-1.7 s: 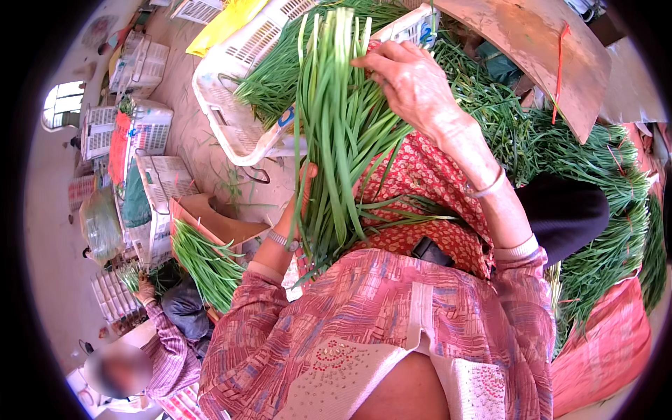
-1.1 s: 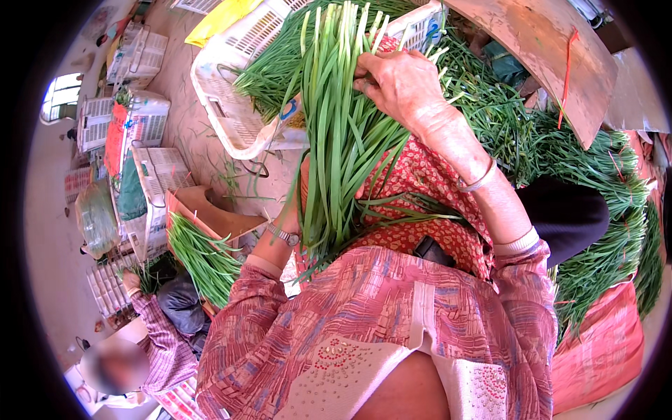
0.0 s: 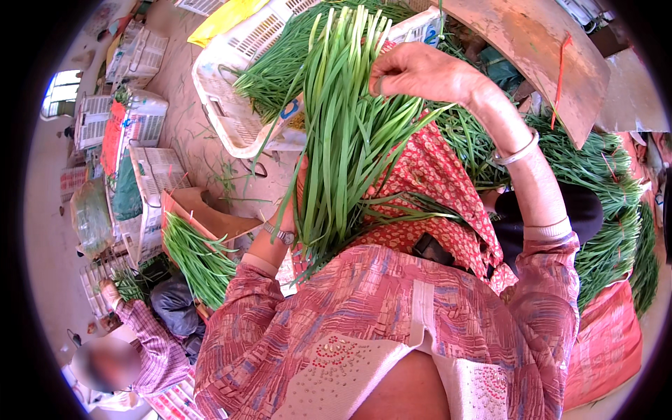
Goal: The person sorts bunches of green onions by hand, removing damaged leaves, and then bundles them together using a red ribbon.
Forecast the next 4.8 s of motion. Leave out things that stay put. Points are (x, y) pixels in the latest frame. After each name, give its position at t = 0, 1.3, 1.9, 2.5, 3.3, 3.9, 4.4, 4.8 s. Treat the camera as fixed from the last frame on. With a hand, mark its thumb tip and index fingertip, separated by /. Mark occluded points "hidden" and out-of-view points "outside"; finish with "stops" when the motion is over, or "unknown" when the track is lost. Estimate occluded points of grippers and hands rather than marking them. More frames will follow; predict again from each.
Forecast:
bunch of green onions: (344, 121) (494, 33) (567, 143) (522, 147) (553, 164) (517, 158) (514, 166) (532, 179)
left hand: (300, 151)/(363, 155) (459, 78)/(448, 53) (565, 166)/(549, 122) (427, 37)/(471, 27) outside (450, 49)/(479, 40) (499, 66)/(517, 64) (525, 71)/(530, 64)
right hand: (384, 87)/(383, 83) (515, 25)/(485, 5) (596, 110)/(538, 61) (561, 139)/(492, 105) (582, 167)/(528, 135) (552, 170)/(505, 144) (589, 125)/(565, 85) (563, 69)/(541, 50)

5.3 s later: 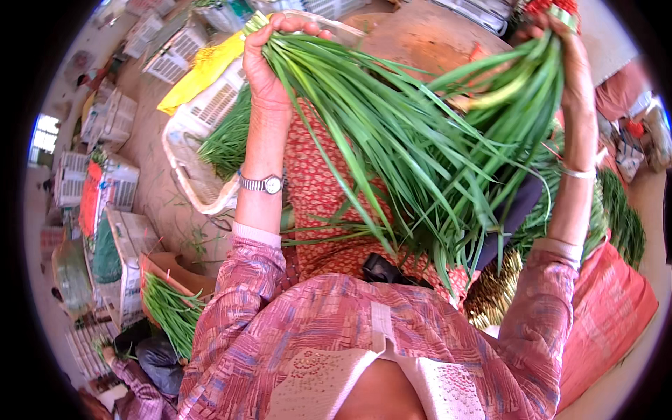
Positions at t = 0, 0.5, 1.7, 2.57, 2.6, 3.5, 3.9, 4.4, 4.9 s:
bunch of green onions: (404, 131) (375, 136) (434, 108) (432, 119) (431, 119) (440, 105) (451, 110) (427, 80) (447, 93)
left hand: (264, 30)/(278, 28) (294, 42)/(303, 42) (448, 25)/(439, 12) (453, 67)/(448, 61) (451, 64)/(446, 59) (465, 13)/(459, 5) (480, 29)/(479, 20) outside outside
right hand: (549, 23)/(534, 21) (349, 64)/(351, 45) outside outside outside outside (473, 3)/(476, 8) outside/(513, 3) outside

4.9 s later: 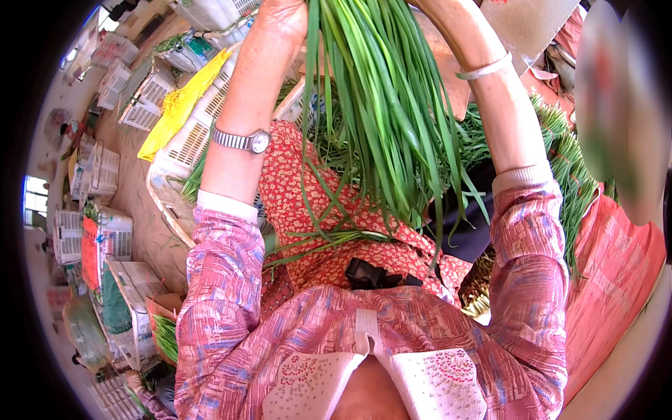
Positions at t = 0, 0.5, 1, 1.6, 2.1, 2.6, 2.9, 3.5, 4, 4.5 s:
bunch of green onions: (383, 84) (373, 115) (310, 53) (272, 53) (272, 103) (265, 183) (262, 188) (253, 183) stops
left hand: outside outside (171, 4)/outside (140, 52)/(153, 39) (150, 72)/(155, 65) (175, 153)/(179, 143) (179, 170)/(181, 138) (184, 169)/(187, 144) (185, 161)/(189, 145) (182, 164)/(184, 148)
right hand: outside outside outside (282, 146)/(270, 89) (330, 24)/(311, 27) (244, 163)/(237, 129) (253, 152)/(250, 144) (254, 139)/(247, 131) (280, 178)/(280, 175) (263, 171)/(269, 170)

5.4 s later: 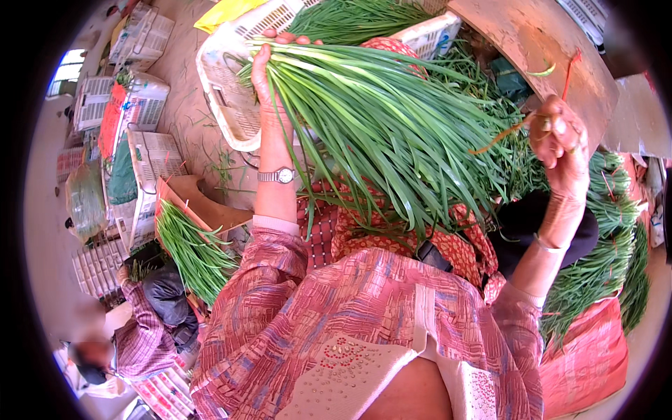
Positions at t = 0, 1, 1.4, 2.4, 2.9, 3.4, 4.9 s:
bunch of green onions: (378, 115) (361, 106) (348, 105) outside hidden hidden (576, 102)
left hand: (263, 47)/(270, 36) (279, 32)/(284, 24) (264, 33)/(289, 15) unknown
right hand: (554, 115)/(537, 120) (352, 73)/(360, 60) (336, 56)/(346, 46) outside (511, 128)/(520, 119) unknown

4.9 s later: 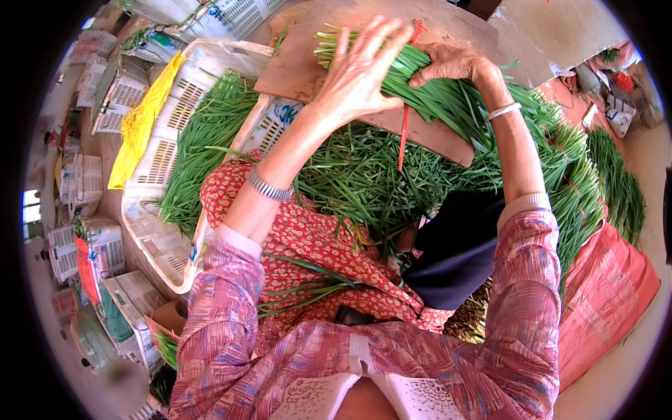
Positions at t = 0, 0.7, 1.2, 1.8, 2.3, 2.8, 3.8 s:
bunch of green onions: (430, 89) (444, 77) (441, 72) (443, 75) (427, 68) (449, 62) (449, 62)
left hand: (399, 102)/(406, 28) (385, 55)/(374, 20) (350, 31)/(334, 16) (301, 15)/(293, 19) (332, 231)/(330, 197) (177, 198)/(176, 191) (289, 139)/(272, 110)
right hand: (412, 87)/(399, 62) (411, 47)/(412, 33) (410, 47)/(411, 36) (413, 47)/(415, 40) (422, 44)/(417, 23) (276, 94)/(273, 90) (311, 175)/(310, 172)

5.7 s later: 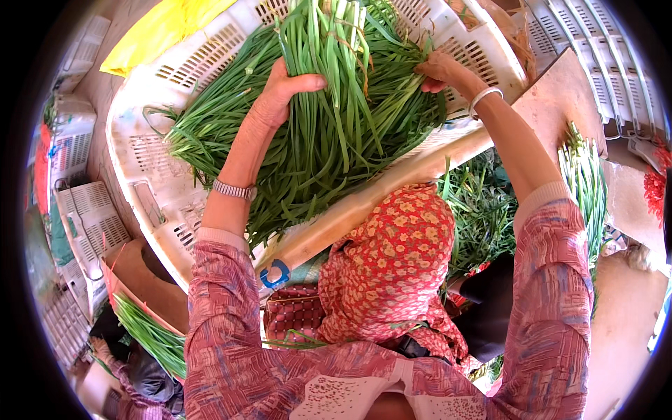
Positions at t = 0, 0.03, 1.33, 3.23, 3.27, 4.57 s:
bunch of green onions with withered leaves: (328, 94) (327, 94) hidden (455, 391) (441, 385) (435, 302)

